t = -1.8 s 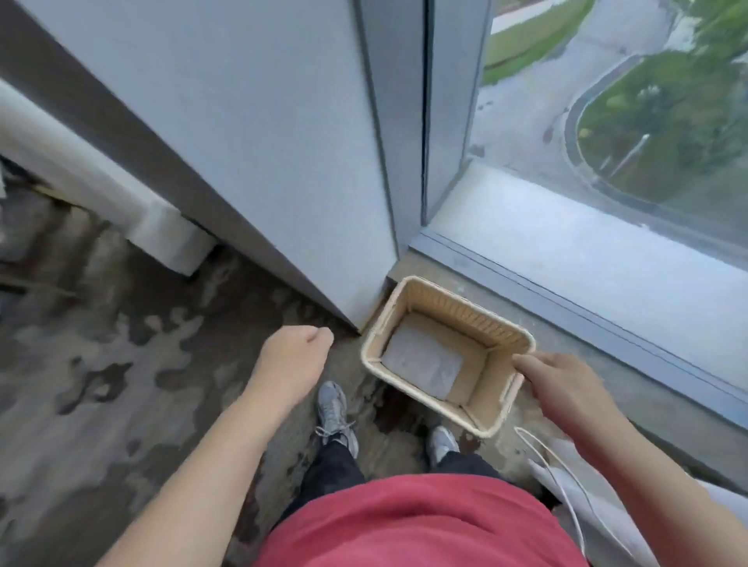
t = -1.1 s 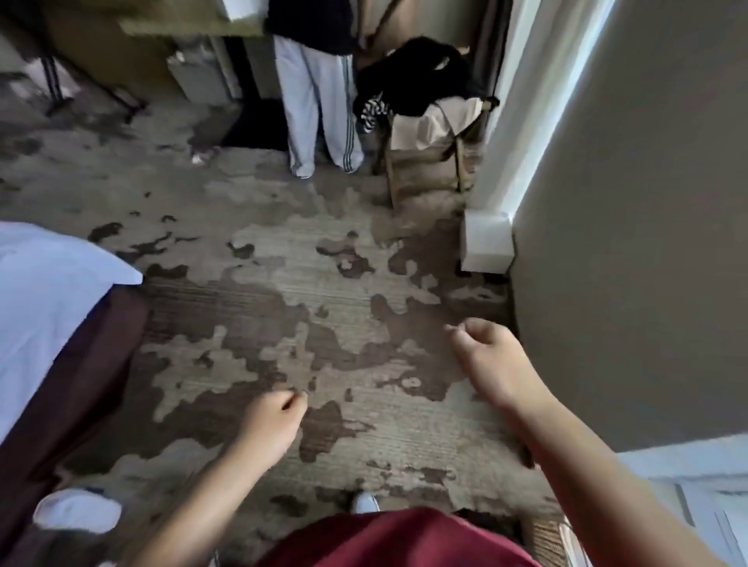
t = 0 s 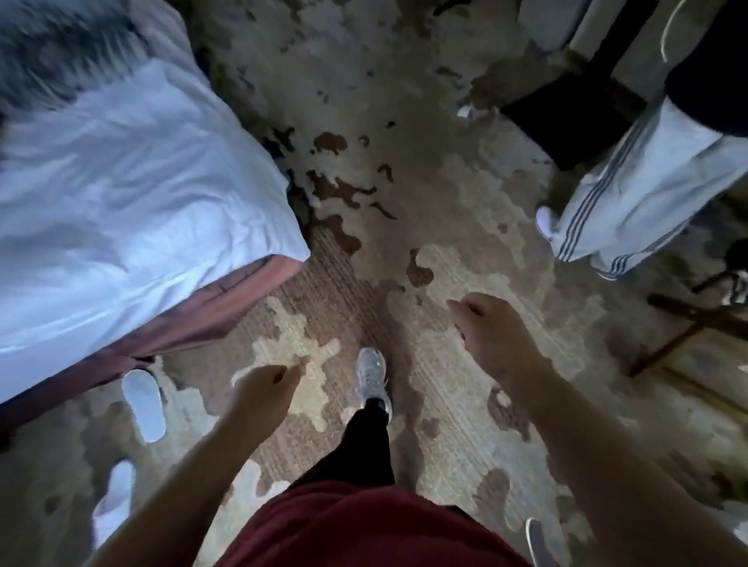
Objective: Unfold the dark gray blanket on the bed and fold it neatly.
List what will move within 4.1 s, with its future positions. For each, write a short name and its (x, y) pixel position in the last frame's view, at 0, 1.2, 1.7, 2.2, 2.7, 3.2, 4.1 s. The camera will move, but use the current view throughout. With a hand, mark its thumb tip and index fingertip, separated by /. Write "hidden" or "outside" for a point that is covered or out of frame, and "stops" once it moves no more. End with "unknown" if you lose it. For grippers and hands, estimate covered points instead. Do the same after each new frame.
dark gray ribbed blanket: (58, 49) (58, 49) (58, 49) (58, 49) outside outside outside
left hand: (293, 363)/(278, 395) (216, 44)/(217, 41) outside (97, 16)/(105, 23) outside outside outside
right hand: (447, 300)/(464, 333) outside outside outside outside outside outside

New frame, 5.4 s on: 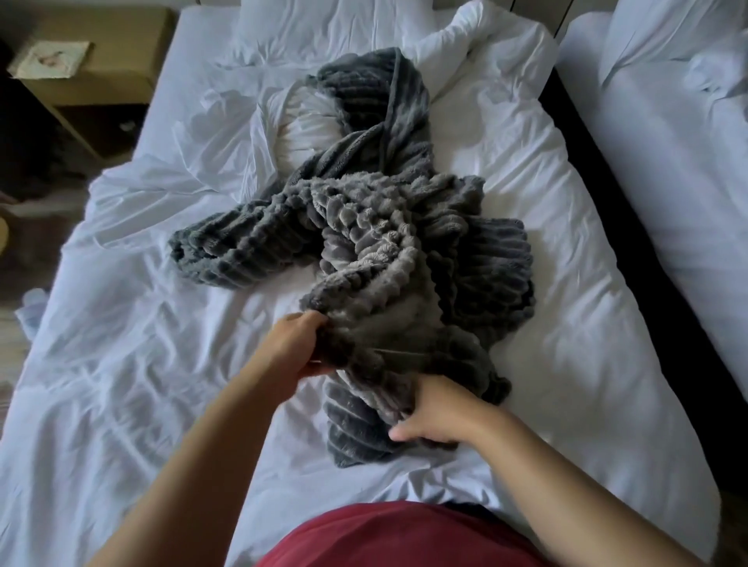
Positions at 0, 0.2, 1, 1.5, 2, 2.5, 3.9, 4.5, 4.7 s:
dark gray ribbed blanket: (374, 251) (369, 257) (359, 256) (360, 250) (362, 280) (365, 256) (366, 279) (356, 321) (353, 319)
left hand: (327, 321)/(337, 326) (232, 281)/(237, 257) (313, 394)/(330, 396) (345, 359)/(346, 350) (304, 456)/(304, 428) (101, 434)/(79, 428) (130, 362)/(170, 342) (324, 504)/(331, 522) (322, 538)/(328, 549)
right hand: (388, 433)/(393, 403) (426, 417)/(436, 419) (392, 419)/(386, 401) (274, 428)/(249, 422) (425, 458)/(405, 451) (280, 385)/(278, 372) (450, 395)/(420, 380) (342, 558)/(320, 556) (423, 479)/(396, 484)

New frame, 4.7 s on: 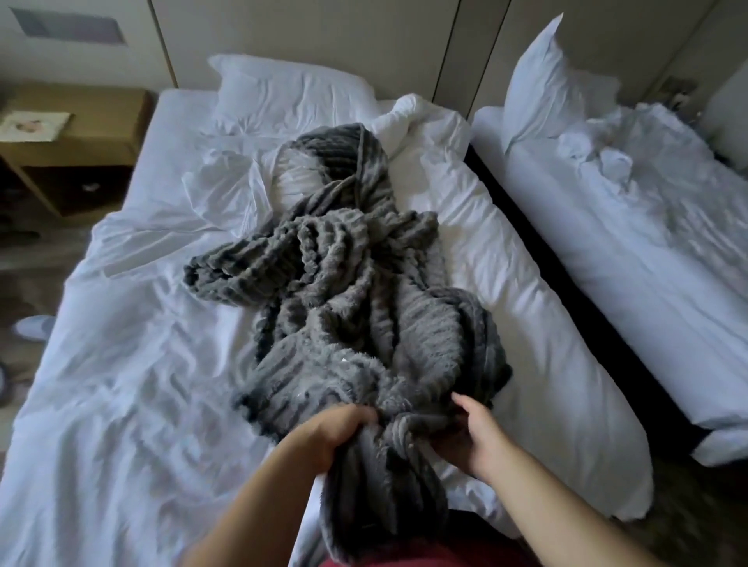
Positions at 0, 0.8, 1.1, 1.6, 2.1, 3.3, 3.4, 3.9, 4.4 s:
dark gray ribbed blanket: (356, 316) (366, 264) (357, 280) (363, 324) (373, 226) (406, 175) (403, 214) (387, 259) (394, 268)
left hand: (382, 432)/(387, 440) (283, 313)/(261, 312) (346, 305)/(315, 285) (339, 366)/(332, 370) (347, 191)/(340, 201) (286, 202)/(289, 186) (309, 282)/(309, 270) (359, 463)/(360, 467) (372, 446)/(369, 453)
right hand: (442, 394)/(422, 404) (481, 306)/(488, 305) (395, 304)/(406, 278) (404, 358)/(408, 363) (439, 192)/(446, 195) (507, 233)/(495, 214) (486, 297)/(478, 285) (475, 464)/(479, 475) (503, 446)/(500, 457)

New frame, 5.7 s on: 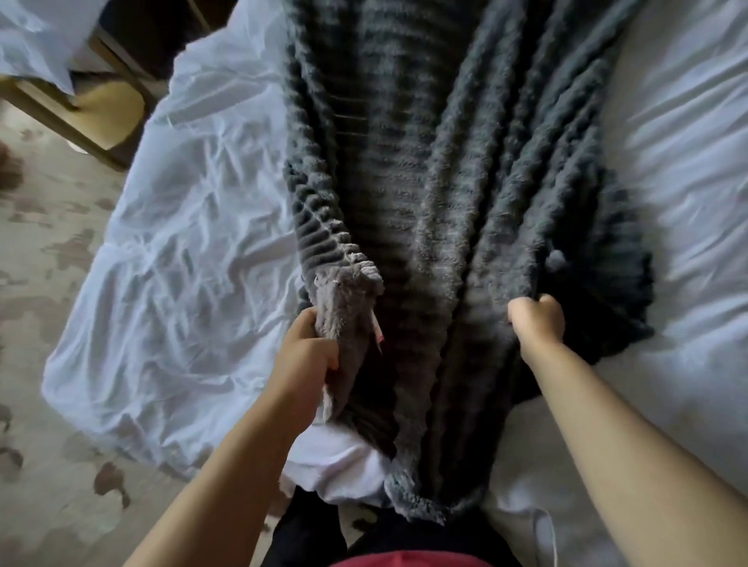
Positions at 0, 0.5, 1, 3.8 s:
dark gray ribbed blanket: (444, 199) (528, 83) hidden (353, 205)
left hand: (336, 360)/(343, 327) (394, 123)/(426, 159) unknown
right hand: (516, 310)/(520, 304) outside unknown

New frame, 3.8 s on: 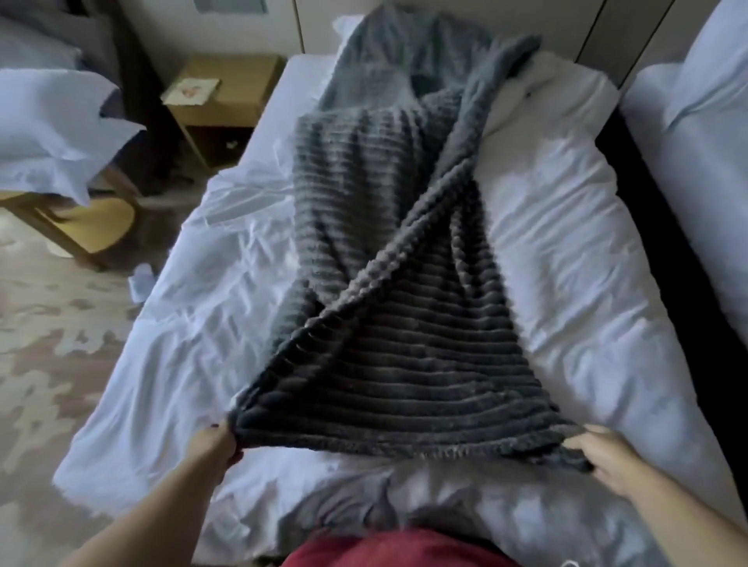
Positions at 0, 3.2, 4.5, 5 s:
dark gray ribbed blanket: (397, 257) (381, 277) (383, 378) (354, 338)
left hand: (232, 416)/(239, 430) (208, 416)/(218, 404) outside (370, 428)/(348, 403)
right hand: (561, 448)/(565, 432) (557, 465)/(529, 425) outside (360, 356)/(361, 353)

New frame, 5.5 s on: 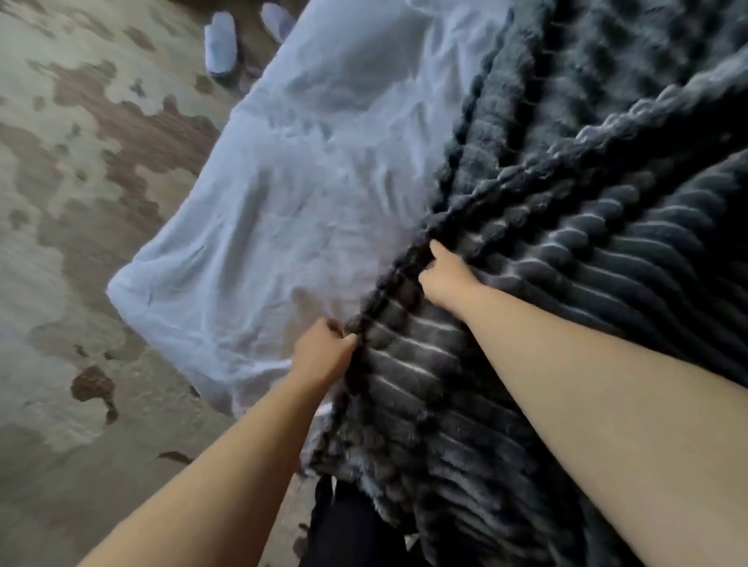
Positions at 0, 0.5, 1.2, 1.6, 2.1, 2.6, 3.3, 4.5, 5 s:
dark gray ribbed blanket: (573, 234) (612, 298) (612, 306) (657, 252) (628, 159) (644, 93) (614, 201) outside outside
left hand: (353, 336)/(344, 341) (423, 374)/(402, 386) (328, 493)/(316, 477) (481, 388)/(467, 355) (516, 313)/(512, 295) (399, 191)/(406, 177) (493, 142)/(488, 140) unknown
right hand: (420, 272)/(428, 239) (584, 410)/(565, 400) (620, 474)/(613, 481) (606, 359)/(592, 345) (659, 191)/(637, 199) (544, 4)/outside (728, 285)/(702, 298) unknown

